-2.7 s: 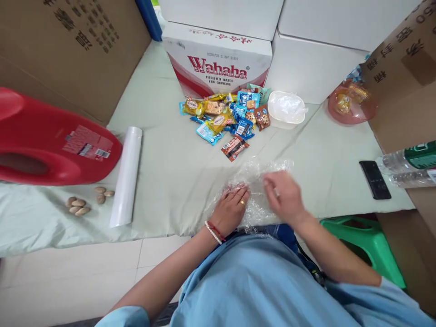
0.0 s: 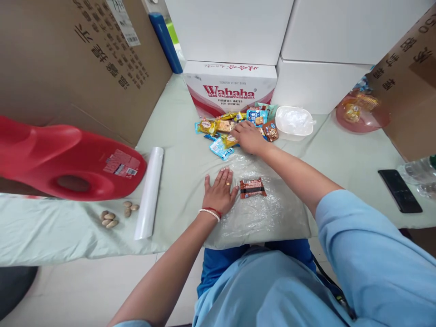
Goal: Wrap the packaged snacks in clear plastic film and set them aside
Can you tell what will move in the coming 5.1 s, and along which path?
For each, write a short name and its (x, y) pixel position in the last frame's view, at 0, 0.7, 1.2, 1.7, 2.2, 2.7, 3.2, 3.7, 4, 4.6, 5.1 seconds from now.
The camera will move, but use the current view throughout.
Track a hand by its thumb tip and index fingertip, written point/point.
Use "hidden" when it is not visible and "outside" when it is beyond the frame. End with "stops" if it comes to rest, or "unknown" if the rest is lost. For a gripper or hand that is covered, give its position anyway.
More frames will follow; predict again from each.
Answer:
clear plastic film sheet: (253, 202) (253, 199) (256, 197) (254, 197) (257, 197) (254, 189) (258, 190) (257, 191) (257, 190) (257, 189) (257, 184)
red-brown snack packet: (252, 188) (252, 188) (252, 188) (252, 188) (252, 188) (250, 191) (255, 195) (255, 196) (257, 195) stops
dark snack bar with yellow ends: (240, 116) (240, 116) (240, 116) (236, 114) (246, 168) (250, 188) (254, 191) (254, 191) (257, 191) stops
yellow snack bar: (227, 116) (227, 116) (252, 107) (246, 112) (241, 117) stops
golden yellow cake packet: (230, 140) (257, 143) (275, 145) stops
left hand: (236, 186)/(232, 171) (236, 186)/(233, 171) (236, 186)/(233, 171) (237, 187)/(232, 171) (239, 189)/(232, 171) (239, 189)/(232, 171) (236, 187)/(232, 171) (230, 186)/(227, 171) (227, 190)/(223, 172) (218, 223)/(231, 205) (224, 188)/(226, 189)
right hand: (238, 138)/(230, 133) (232, 115)/(230, 114) (259, 100)/(264, 106) (235, 116)/(239, 119) (252, 170)/(248, 166) (255, 196)/(250, 182) (258, 198)/(252, 184) (262, 193)/(257, 187) (266, 192)/(260, 187) (282, 222)/(276, 213) (285, 188)/(282, 188)

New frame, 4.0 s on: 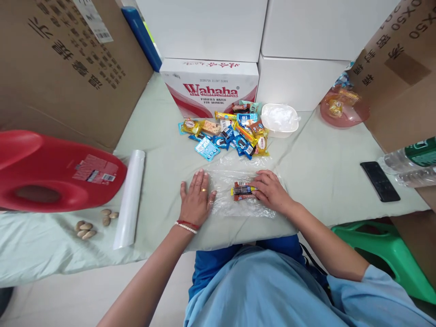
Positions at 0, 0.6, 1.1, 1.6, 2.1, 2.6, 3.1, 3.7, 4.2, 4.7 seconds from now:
clear plastic film sheet: (244, 189) (244, 188) (243, 183) (246, 182) (244, 180) (245, 185) (252, 187) (238, 191) (236, 189) (248, 186)
red-brown snack packet: (244, 194) (246, 193) (246, 193) (246, 193) (252, 193) (254, 194) (246, 185) (243, 189) (239, 192) (246, 189)
left hand: (213, 191)/(209, 173) (204, 226)/(218, 206) (209, 189)/(212, 190) (188, 190)/(184, 178) (243, 193)/(251, 185) (246, 191)/(248, 187) (220, 187)/(213, 168) (193, 199)/(199, 196) (219, 195)/(214, 201) (236, 184)/(235, 184)
right hand: (253, 191)/(246, 186) (269, 219)/(263, 211) (270, 185)/(268, 186) (270, 166)/(265, 164) (243, 167)/(240, 163) (242, 175)/(240, 174) (247, 200)/(227, 193) (244, 203)/(231, 187) (244, 197)/(234, 190) (259, 184)/(257, 177)

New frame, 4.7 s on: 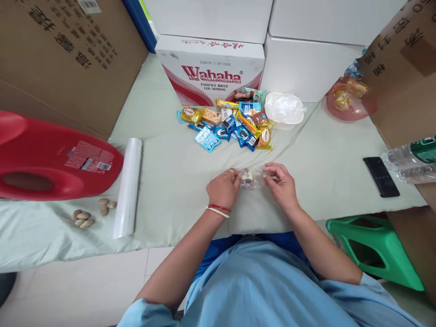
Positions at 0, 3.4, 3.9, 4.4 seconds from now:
clear plastic film sheet: hidden (275, 103) (278, 79) (253, 130)
right hand: (260, 177)/(258, 170) (274, 105)/(275, 105) (283, 65)/(285, 70) (263, 134)/(270, 134)

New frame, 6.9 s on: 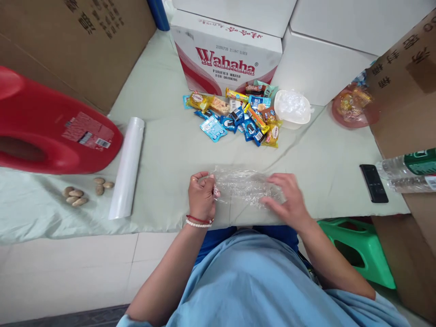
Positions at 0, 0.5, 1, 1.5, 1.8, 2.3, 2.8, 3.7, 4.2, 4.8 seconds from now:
clear plastic film sheet: (244, 187) (245, 192) (247, 190) (244, 188) (244, 183) (239, 187) (240, 184) (236, 190) (240, 188) (238, 187)
orange and yellow snack bar: (257, 118) (257, 118) (257, 118) (257, 118) (256, 118) (235, 168) (240, 172) (234, 178) (230, 181) (232, 181)
yellow snack bar: (237, 95) (237, 95) (237, 95) (237, 95) (237, 95) (237, 95) (233, 95) (246, 165) (230, 191) (232, 189)
left hand: (215, 173)/(206, 174) (212, 172)/(206, 179) (212, 194)/(213, 185) (230, 181)/(231, 165) (227, 176)/(224, 159) (213, 175)/(215, 160) (214, 176)/(215, 160) (204, 181)/(205, 165) (206, 187)/(203, 172) (206, 187)/(203, 172)
right hand: (262, 196)/(264, 182) (265, 166)/(267, 170) (247, 151)/(248, 153) (258, 178)/(253, 165) (266, 138)/(263, 136) (247, 166)/(244, 161) (240, 98)/(240, 95) (253, 174)/(248, 167) (234, 196)/(232, 176) (239, 191)/(235, 178)

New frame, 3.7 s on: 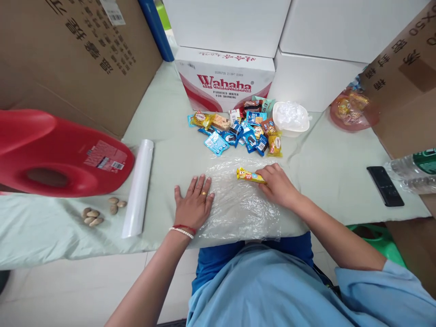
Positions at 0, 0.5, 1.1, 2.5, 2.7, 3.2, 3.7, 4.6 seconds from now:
clear plastic film sheet: (242, 202) (246, 199) (244, 198) (248, 198) (246, 198) (243, 198) (241, 201) (238, 181)
yellow snack bar: (250, 176) (236, 203) (238, 200) (243, 198) (243, 198) (234, 194) (242, 194) (242, 194)
blue cracker packet: (256, 118) (256, 118) (256, 118) (233, 125) (238, 128) stops
left hand: (211, 194)/(210, 178) (212, 200)/(209, 185) (212, 200)/(209, 185) (212, 200)/(210, 185) (211, 200)/(209, 185) (213, 200)/(210, 184) (215, 242)/(213, 213) (204, 186)/(201, 197)
right hand: (257, 184)/(252, 177) (241, 207)/(237, 187) (245, 202)/(241, 189) (239, 136)/(236, 122) (239, 147)/(236, 139) (238, 196)/(231, 185) (272, 231)/(264, 223) (262, 173)/(263, 175)

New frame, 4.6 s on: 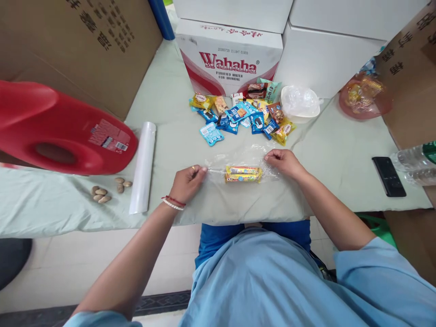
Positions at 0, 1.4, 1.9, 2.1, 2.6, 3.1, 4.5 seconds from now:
clear plastic film sheet: (240, 165) (235, 170) (237, 172) (237, 172) (248, 173) (254, 176) (375, 98)
orange and yellow snack bar: (243, 171) (236, 168) (237, 168) (236, 168) (248, 171) (253, 173) (371, 97)
yellow snack bar: (243, 177) (234, 174) (234, 174) (233, 175) (248, 177) (252, 178) (380, 99)
left hand: (206, 169)/(202, 180) (210, 169)/(206, 147) (215, 169)/(208, 161) (217, 171)/(211, 176) (237, 170)/(236, 170) (247, 171)/(242, 169) unknown
right hand: (264, 158)/(265, 162) (239, 183)/(225, 182) (236, 184)/(228, 183) (235, 187)/(230, 185) (257, 164)/(257, 158) (262, 184)/(265, 185) (366, 102)/(374, 96)

